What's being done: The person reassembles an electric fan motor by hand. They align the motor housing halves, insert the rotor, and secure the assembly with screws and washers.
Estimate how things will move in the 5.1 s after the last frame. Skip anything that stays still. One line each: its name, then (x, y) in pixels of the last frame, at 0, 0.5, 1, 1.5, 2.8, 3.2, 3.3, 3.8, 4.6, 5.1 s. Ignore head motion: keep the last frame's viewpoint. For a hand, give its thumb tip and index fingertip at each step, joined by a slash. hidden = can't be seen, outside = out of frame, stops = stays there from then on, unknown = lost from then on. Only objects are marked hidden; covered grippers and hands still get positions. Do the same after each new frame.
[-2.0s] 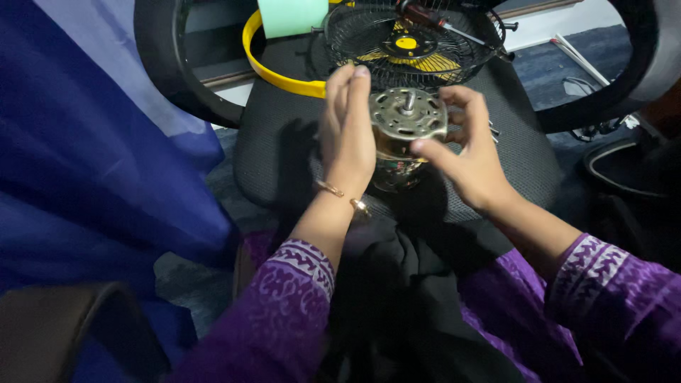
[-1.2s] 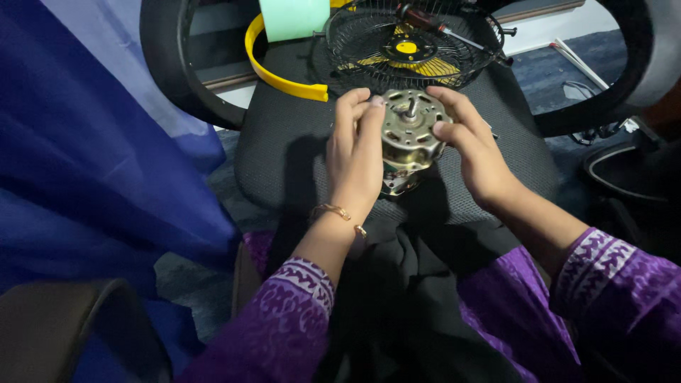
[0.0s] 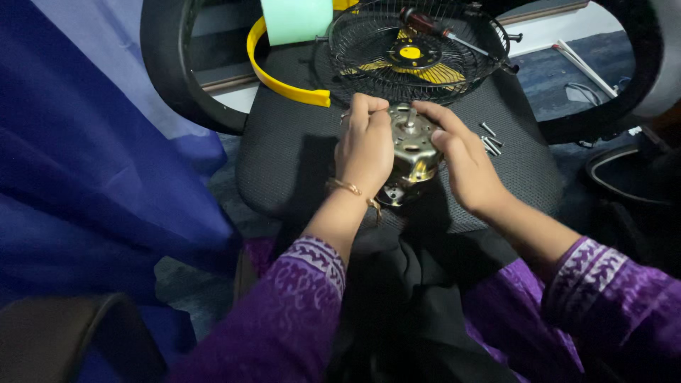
metal fan motor: (411, 147) (422, 144) (408, 138) (413, 138) (410, 153) (407, 152) (410, 154) (410, 156) (409, 162) (405, 180)
left hand: (379, 109)/(381, 107) (390, 114)/(401, 106) (366, 83)/(383, 91) (379, 89)/(395, 95) (412, 127)/(413, 105) (405, 110)/(411, 123) (408, 115)/(415, 130) (404, 115)/(396, 116) (394, 116)/(398, 112) (387, 148)/(388, 141)
right hand: (441, 137)/(416, 108) (457, 107)/(449, 101) (444, 124)/(441, 107) (441, 119)/(434, 107) (427, 107)/(411, 118) (425, 109)/(398, 123) (429, 108)/(404, 126) (430, 114)/(405, 124) (427, 128)/(419, 128) (424, 153)/(413, 149)

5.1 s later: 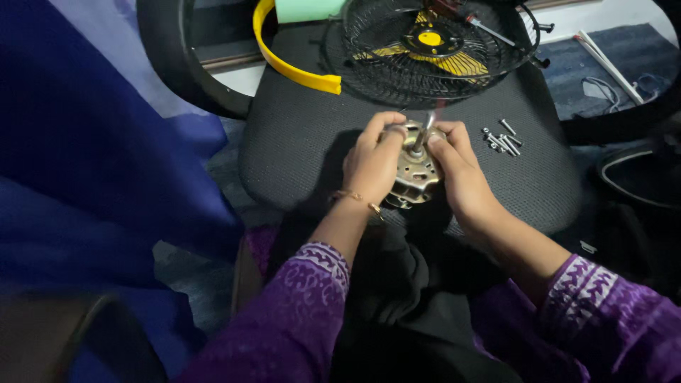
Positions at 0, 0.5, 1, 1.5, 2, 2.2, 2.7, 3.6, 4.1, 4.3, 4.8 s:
metal fan motor: (415, 167) (420, 155) (410, 148) (410, 146) (409, 146) (409, 147) (411, 146) (408, 144) (409, 142) (409, 143) (415, 148)
left hand: (399, 132)/(399, 124) (397, 148)/(368, 101) (414, 200)/(363, 111) (416, 198)/(364, 117) (420, 196)/(372, 124) (417, 196)/(372, 124) (417, 196)/(374, 123) (392, 188)/(384, 100) (423, 187)/(377, 104) (423, 187)/(378, 105) (424, 193)/(384, 110)
right hand: (438, 140)/(427, 135) (447, 147)/(436, 110) (416, 181)/(439, 120) (426, 171)/(447, 125) (426, 156)/(432, 112) (422, 158)/(433, 113) (429, 157)/(435, 115) (452, 160)/(446, 147) (458, 150)/(449, 145) (458, 149)/(454, 147) (457, 159)/(454, 157)

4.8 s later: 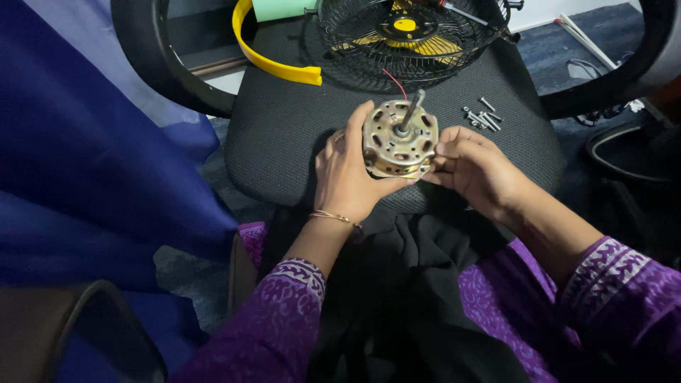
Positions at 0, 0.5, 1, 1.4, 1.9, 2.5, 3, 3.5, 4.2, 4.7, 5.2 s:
silver screw: hidden hidden hidden (498, 117) (501, 117) (433, 115) (430, 147) (418, 153) (418, 162) hidden hidden
left hand: (412, 182)/(367, 102) (405, 190)/(394, 106) (404, 189)/(390, 118) (404, 187)/(386, 120) (404, 185)/(385, 121) (402, 186)/(383, 122) (400, 185)/(382, 121) (398, 185)/(381, 120) (401, 184)/(380, 120) (407, 180)/(380, 124) (411, 171)/(379, 124)
right hand: (443, 146)/(439, 144) (455, 129)/(442, 139) (487, 120)/(492, 114) (501, 126)/(513, 117) (505, 114)/(514, 111) (435, 126)/(432, 113) (433, 148)/(439, 143) (418, 158)/(427, 151) (429, 162)/(424, 157) (425, 159)/(426, 151) (427, 160)/(433, 148)

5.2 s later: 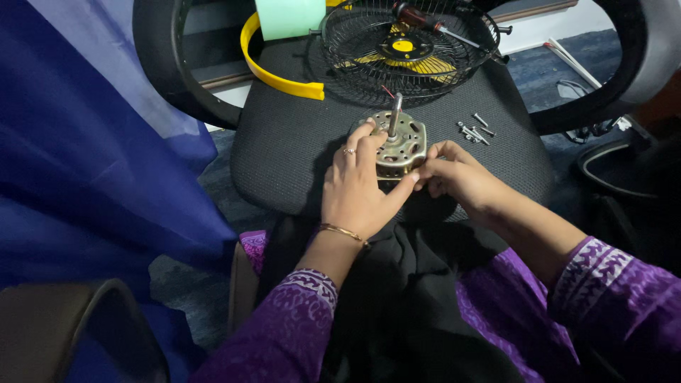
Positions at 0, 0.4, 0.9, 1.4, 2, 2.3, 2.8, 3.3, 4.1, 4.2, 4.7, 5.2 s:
metal fan motor: (396, 148) (395, 145) (395, 145) (395, 142) (389, 139) (388, 139) (388, 140) (390, 139) (389, 138) (389, 137) stops
silver screw: hidden hidden hidden hidden hidden hidden hidden hidden (478, 134) (472, 138) (458, 147) (437, 135)
left hand: (409, 179)/(379, 134) (412, 171)/(380, 131) (403, 168)/(378, 124) (401, 167)/(379, 124) (403, 158)/(353, 122) (374, 138)/(345, 106) (378, 134)/(354, 126) (368, 131)/(363, 123) (370, 130)/(361, 121) (370, 130)/(360, 121) (393, 142)/(363, 111) (395, 144)/(357, 112)
right hand: (424, 170)/(430, 157) (430, 163)/(423, 159) (428, 173)/(419, 160) (427, 171)/(419, 159) (433, 169)/(419, 136) (434, 169)/(423, 154) (434, 170)/(423, 157) (488, 133)/(498, 128) (486, 134)/(502, 127) (474, 142)/(487, 136) (456, 156)/(458, 138) (453, 138)/(461, 116)

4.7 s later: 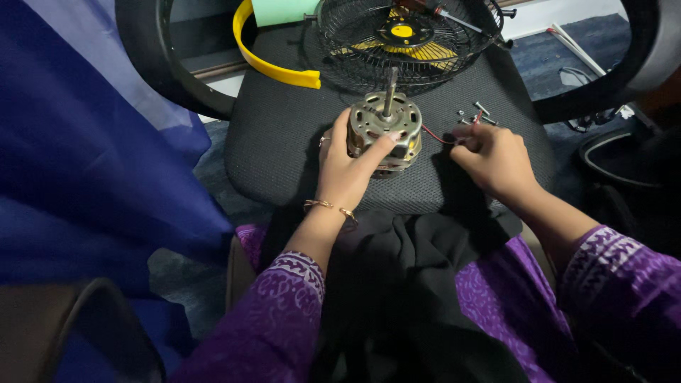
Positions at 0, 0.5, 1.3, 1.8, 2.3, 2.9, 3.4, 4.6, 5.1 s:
silver screw: (460, 143) (438, 130) (420, 140) (416, 143) (413, 149) (412, 148) hidden hidden hidden
left hand: (393, 138)/(363, 106) (395, 139)/(357, 107) (395, 141)/(357, 109) (394, 143)/(355, 109) (395, 142)/(357, 109) (396, 142)/(354, 107) (406, 173)/(346, 105) (402, 172)/(345, 102) (403, 173)/(351, 105)
right hand: (457, 152)/(460, 133) (454, 133)/(462, 110) (420, 148)/(422, 134) (423, 145)/(423, 142) (418, 151)/(419, 148) (421, 147)/(424, 140) (430, 139)/(435, 128) (422, 137)/(436, 149) (424, 142)/(429, 149)

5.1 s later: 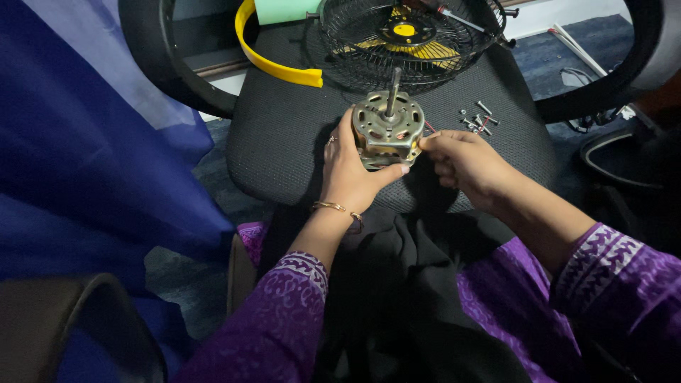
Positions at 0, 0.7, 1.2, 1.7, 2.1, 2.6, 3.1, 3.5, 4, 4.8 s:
silver screw: hidden hidden hidden hidden (449, 174) (439, 158) (432, 155) (414, 143) (407, 150) (400, 159)
left hand: (405, 173)/(354, 104) (404, 174)/(354, 107) (404, 172)/(351, 103) (404, 165)/(351, 105) (393, 172)/(347, 100) (389, 174)/(349, 100) (402, 172)/(346, 102) stops
right hand: (426, 142)/(431, 149) (426, 143)/(429, 160) (426, 144)/(426, 159) (437, 149)/(432, 144) (443, 146)/(448, 135) (441, 158)/(444, 136) (439, 147)/(438, 140) (424, 143)/(428, 136) (413, 149)/(420, 146) (411, 164)/(411, 151)

